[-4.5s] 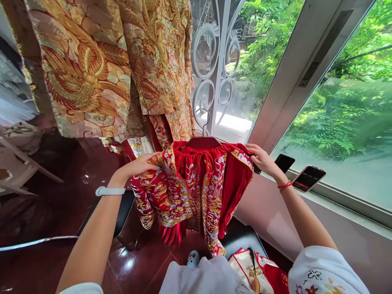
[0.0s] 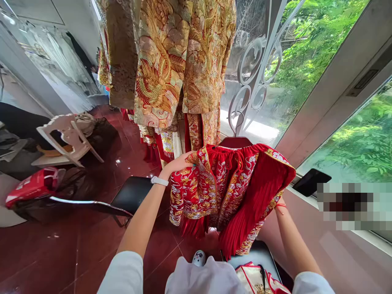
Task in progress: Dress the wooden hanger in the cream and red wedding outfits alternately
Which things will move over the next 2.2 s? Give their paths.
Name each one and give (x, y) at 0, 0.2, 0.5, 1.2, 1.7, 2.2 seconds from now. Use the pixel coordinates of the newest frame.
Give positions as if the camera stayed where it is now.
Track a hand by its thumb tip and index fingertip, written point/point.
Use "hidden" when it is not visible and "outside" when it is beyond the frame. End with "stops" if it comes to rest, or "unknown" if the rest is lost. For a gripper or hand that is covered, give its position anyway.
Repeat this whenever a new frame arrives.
red and gold embroidered jacket: (214, 189) (215, 186) (218, 182) (211, 185) (221, 182) (222, 178)
left hand: (193, 166)/(198, 154) (192, 162)/(197, 150) (192, 165)/(194, 150) (189, 157)/(189, 149) (206, 153)/(203, 140) (194, 205)/(185, 198)

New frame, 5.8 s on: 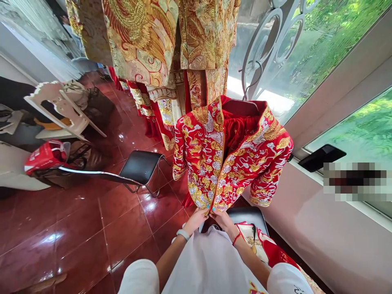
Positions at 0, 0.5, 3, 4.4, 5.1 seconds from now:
right hand: (213, 211)/(212, 205) (213, 210)/(213, 206) (207, 203)/(212, 208) (210, 205)/(215, 208) unknown

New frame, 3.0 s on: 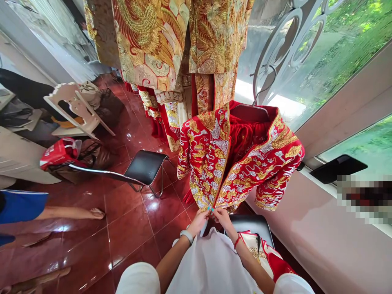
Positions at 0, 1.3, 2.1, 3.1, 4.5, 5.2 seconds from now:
red and gold embroidered jacket: (228, 163) (230, 161) (233, 161) (231, 154) stops
left hand: (211, 209)/(208, 210) (212, 211)/(215, 209) (215, 203)/(217, 200) (225, 185)/(224, 183) (182, 140)/(182, 138) (182, 132)/(184, 131)

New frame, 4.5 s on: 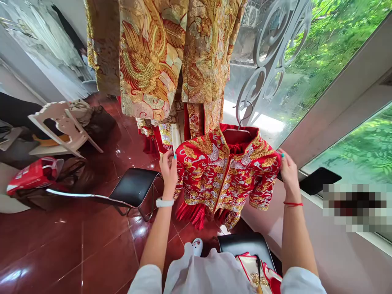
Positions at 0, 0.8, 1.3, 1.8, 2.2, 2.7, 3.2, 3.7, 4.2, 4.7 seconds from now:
red and gold embroidered jacket: (225, 171) (223, 169) (225, 172) (222, 177) (221, 170) (225, 173) (224, 175) (225, 179) (227, 181) (225, 176)
left hand: (176, 160)/(176, 158) (175, 153)/(178, 151) (188, 195)/(190, 196) (184, 204)/(182, 206) (204, 192)/(207, 182) (182, 150)/(184, 144) (178, 153)/(181, 148) (227, 152)/(228, 148) (230, 157)/(228, 154) (182, 149)/(185, 147)

